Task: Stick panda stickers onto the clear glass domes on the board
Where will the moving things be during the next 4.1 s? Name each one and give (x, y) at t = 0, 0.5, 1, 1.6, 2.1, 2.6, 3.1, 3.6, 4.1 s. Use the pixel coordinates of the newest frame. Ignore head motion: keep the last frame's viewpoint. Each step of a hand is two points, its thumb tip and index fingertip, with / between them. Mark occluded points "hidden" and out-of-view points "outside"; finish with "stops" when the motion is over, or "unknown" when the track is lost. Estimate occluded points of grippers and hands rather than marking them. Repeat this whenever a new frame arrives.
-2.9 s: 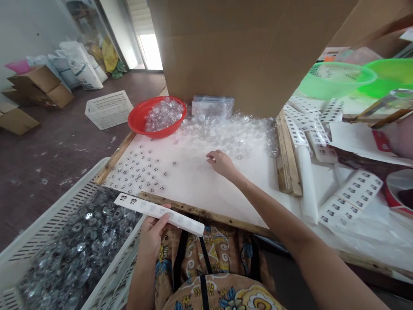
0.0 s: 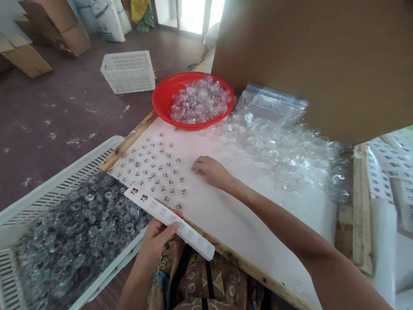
white sticker backing strip: (169, 219) (171, 221) (172, 224) (171, 222) (174, 223) stops
panda sticker: (144, 198) (146, 200) (148, 201) (147, 199) (150, 201) (153, 200) stops
panda sticker: (134, 191) (136, 193) (138, 194) (137, 192) (141, 194) (143, 192) stops
left hand: (178, 223)/(180, 215) (180, 227)/(182, 219) (179, 229)/(182, 220) (180, 226)/(182, 218) (182, 227)/(185, 219) (186, 226)/(188, 220) (187, 226)/(189, 220) (187, 226)/(189, 219) (189, 229)/(190, 221)
right hand: (198, 171)/(192, 172) (198, 193)/(192, 190) (209, 166)/(201, 163) (214, 160)/(205, 155) (230, 153)/(220, 148) (238, 158)/(229, 152) (227, 161)/(219, 155) (230, 167)/(217, 154) (244, 166)/(233, 157)

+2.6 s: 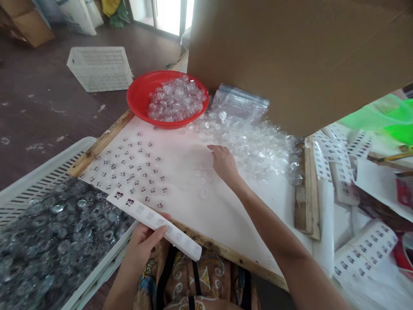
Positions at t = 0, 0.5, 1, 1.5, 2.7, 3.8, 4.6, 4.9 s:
panda sticker: (130, 202) (131, 202) (131, 201) (133, 203) (134, 204) (139, 202) stops
panda sticker: (119, 195) (120, 195) (120, 194) (122, 196) (123, 197) (129, 195) stops
left hand: (166, 225)/(168, 218) (167, 225)/(169, 218) (167, 224)/(169, 218) (169, 227)/(171, 219) (170, 228)/(171, 220) (173, 228)/(175, 221) stops
right hand: (214, 155)/(206, 149) (205, 158)/(198, 153) (208, 163)/(195, 152) (220, 161)/(210, 154) (210, 171)/(205, 167) (236, 167)/(230, 162) (230, 177)/(225, 174) (243, 171)/(236, 165)

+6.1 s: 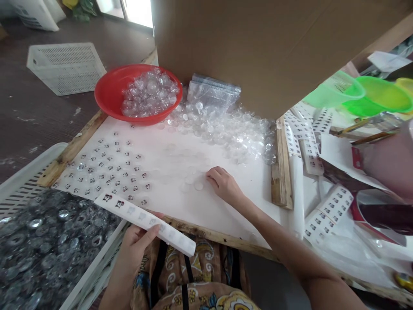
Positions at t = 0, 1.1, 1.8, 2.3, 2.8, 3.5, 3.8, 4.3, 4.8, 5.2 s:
white sticker backing strip: (146, 221) (147, 218) (123, 226) (152, 224) (148, 229) (148, 229) (148, 227) (152, 229) stops
panda sticker: (119, 204) (120, 201) (79, 233) (129, 207) (125, 219) (151, 177) (152, 178) (149, 180) (146, 182) (146, 182)
panda sticker: (107, 198) (108, 195) (55, 238) (115, 202) (119, 211) (112, 212) (113, 210) (120, 209) (125, 184) (155, 164)
left hand: (157, 224)/(160, 217) (158, 222)/(160, 214) (142, 223)/(145, 216) (167, 225)/(169, 232) (164, 232)/(166, 234) (160, 231)/(165, 224) (159, 230)/(164, 224) (162, 233)/(168, 228) (163, 232)/(167, 232) (163, 232)/(168, 226)
right hand: (209, 177)/(207, 179) (217, 170)/(214, 166) (167, 224)/(159, 213) (127, 214)/(130, 205) (128, 220)/(133, 216) (156, 176)/(157, 176) (157, 175)/(155, 176) (140, 186)/(136, 181) (134, 180)/(138, 183) (159, 164)/(160, 164)

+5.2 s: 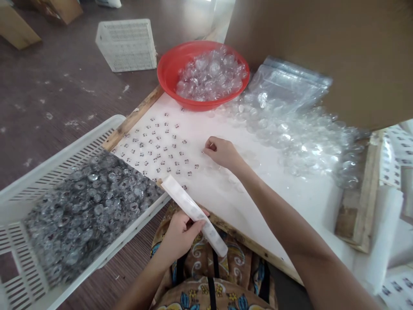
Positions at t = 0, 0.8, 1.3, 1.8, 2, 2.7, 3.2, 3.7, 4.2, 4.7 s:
white sticker backing strip: (194, 213) (166, 255) (169, 280) (147, 194) (170, 193) (192, 196) outside (406, 238) (380, 237) (380, 237)
left hand: (204, 220)/(207, 216) (167, 233)/(168, 231) (177, 236)/(179, 238) unknown
right hand: (206, 151)/(207, 152) (189, 171)/(179, 159) (182, 211)/(180, 216) (198, 202)/(205, 203) (211, 198)/(215, 201) (243, 212)/(242, 215) outside outside (390, 237)/(397, 235) (404, 237)/(398, 233)

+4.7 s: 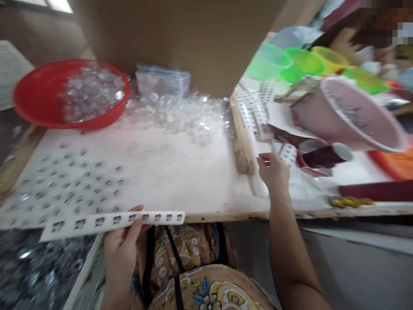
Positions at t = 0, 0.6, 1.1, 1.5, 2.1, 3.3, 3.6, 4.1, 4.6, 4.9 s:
long strip of panda stickers: (116, 221) (75, 244) (73, 244) (76, 242) (76, 243) (85, 236) (79, 236) (87, 230) stops
left hand: (142, 218)/(140, 209) (99, 229)/(101, 221) (95, 231)/(99, 222) (97, 230)/(101, 221) (98, 229)/(105, 219) (104, 226)/(110, 216) (101, 225)/(108, 211) stops
right hand: (259, 159)/(258, 157) (142, 204)/(141, 203) (132, 181)/(135, 182) (135, 185)/(133, 188) (120, 218)/(119, 218) (128, 188)/(123, 187) (108, 223)/(106, 226) (149, 170)/(152, 171) (149, 173)/(143, 172) (134, 205)/(134, 207)

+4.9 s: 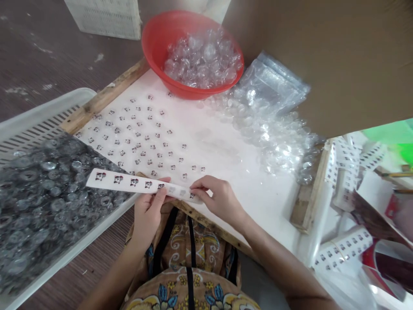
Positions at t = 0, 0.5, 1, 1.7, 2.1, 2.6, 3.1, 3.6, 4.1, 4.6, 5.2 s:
long strip of panda stickers: (148, 185) (147, 189) (147, 187) (150, 191) (157, 194) (159, 190) (160, 193) (165, 191) (173, 197) (170, 197) (165, 190)
left hand: (165, 188)/(168, 180) (165, 192)/(168, 183) (164, 191)/(167, 183) (168, 194)/(169, 182) (165, 196)/(173, 183) (162, 192)/(174, 185) (163, 195)/(176, 188) (169, 195)/(179, 187) (189, 205)/(192, 205) (189, 207)/(189, 198) (185, 199)/(185, 189)
right hand: (194, 189)/(192, 190) (203, 192)/(201, 196) (222, 173)/(223, 175) (205, 176)/(200, 173) (178, 195)/(170, 193) (214, 181)/(218, 185) (209, 184)/(208, 184) (189, 200)/(189, 197) (183, 195)/(181, 195) (210, 190)/(208, 192) (228, 180)/(227, 181)

